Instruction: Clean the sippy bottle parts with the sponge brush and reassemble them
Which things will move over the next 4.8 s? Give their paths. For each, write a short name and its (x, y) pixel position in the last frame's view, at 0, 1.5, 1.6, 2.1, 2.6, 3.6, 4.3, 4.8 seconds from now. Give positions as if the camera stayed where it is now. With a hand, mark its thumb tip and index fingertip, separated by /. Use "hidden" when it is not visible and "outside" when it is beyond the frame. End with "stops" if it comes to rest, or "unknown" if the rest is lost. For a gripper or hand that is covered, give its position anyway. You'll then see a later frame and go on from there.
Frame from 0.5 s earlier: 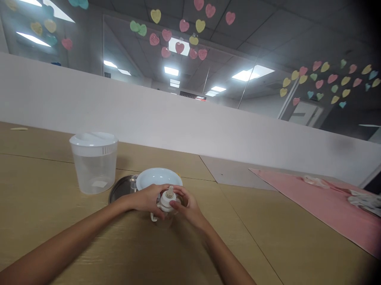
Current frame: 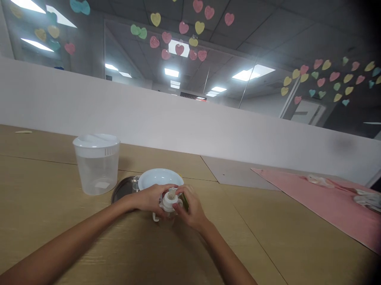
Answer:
clear dome bottle cap: (136, 183) (136, 183) (136, 183) (136, 183) (136, 183) hidden (170, 191) (169, 191)
right hand: (174, 203)/(175, 196) (182, 189)/(182, 195) (179, 192)/(178, 192) (173, 200)/(172, 185) (168, 201)/(170, 187) (165, 202)/(171, 192) (168, 202)/(178, 183) (166, 202)/(174, 186)

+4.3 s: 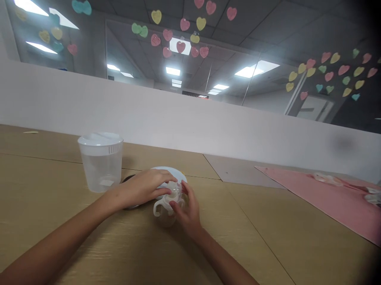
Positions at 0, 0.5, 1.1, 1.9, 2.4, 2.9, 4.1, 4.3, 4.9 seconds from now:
clear dome bottle cap: (174, 189) (173, 189) (173, 190) (172, 193) (157, 176) (154, 184) hidden hidden hidden
left hand: (173, 189)/(178, 183) (172, 192)/(175, 185) (171, 192)/(175, 183) (171, 202)/(179, 186) (162, 181)/(161, 172) (159, 186)/(157, 181) (177, 199)/(172, 185) (175, 207)/(181, 175) (170, 198)/(175, 170)
right hand: (172, 200)/(181, 182) (170, 200)/(178, 185) (168, 200)/(177, 185) (162, 206)/(172, 188) stops

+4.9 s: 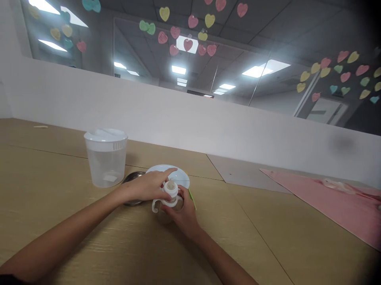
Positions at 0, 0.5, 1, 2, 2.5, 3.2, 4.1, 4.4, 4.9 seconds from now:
white screw collar ring: (171, 189) (173, 164) (165, 167) (167, 175) (168, 171) (167, 178) (180, 186) (181, 191) (183, 192)
translucent silicone nipple: (171, 184) (169, 158) (167, 164) (173, 174) (172, 166) (173, 176) (188, 189) (189, 193) (191, 193)
left hand: (172, 196)/(178, 169) (176, 173)/(176, 152) (169, 172)/(165, 155) (170, 180)/(171, 169) (173, 171)/(171, 171) (172, 179)/(169, 178) (181, 192)/(190, 179) (181, 198)/(189, 184) (182, 200)/(191, 187)
right hand: (163, 205)/(174, 186) (163, 206)/(174, 187) (163, 206)/(174, 186) (165, 205)/(172, 189) (165, 205)/(171, 190) (164, 205)/(171, 189) (185, 191)/(186, 179) (185, 193)/(186, 184) (190, 192)/(187, 187)

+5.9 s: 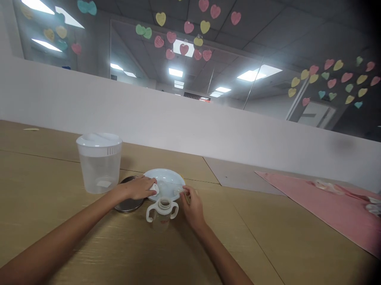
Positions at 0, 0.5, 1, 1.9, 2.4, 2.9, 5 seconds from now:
translucent silicone nipple: (180, 191) (171, 192) stops
translucent pitcher with white lid: (100, 163) (100, 163) (100, 163) (124, 148) (131, 155) (139, 143) (107, 161)
left hand: (159, 189)/(156, 189) (150, 163)/(151, 156) (100, 148)/(92, 125) (141, 163)/(142, 130) (143, 163)/(137, 130) (147, 161)/(141, 125) (113, 141)/(102, 127)
right hand: (183, 192)/(181, 187) (181, 194)/(178, 188) (180, 195)/(177, 189) (179, 196)/(177, 191) (179, 196)/(176, 193) stops

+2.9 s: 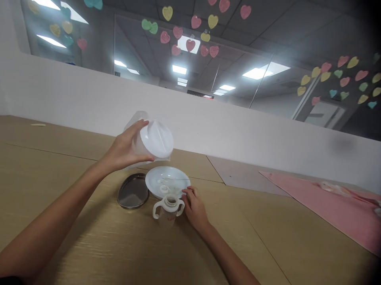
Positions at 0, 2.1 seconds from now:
translucent pitcher with white lid: (148, 140) (115, 158)
left hand: (155, 158)/(149, 122) (121, 138)/(109, 124)

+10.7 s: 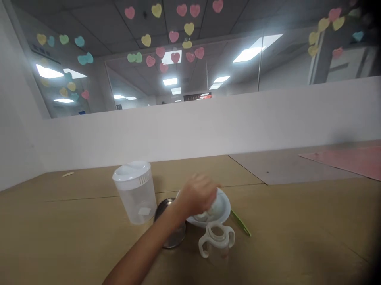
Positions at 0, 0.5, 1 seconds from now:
left hand: (216, 195)/(220, 194) (200, 199)/(202, 203) (203, 215)/(206, 216)

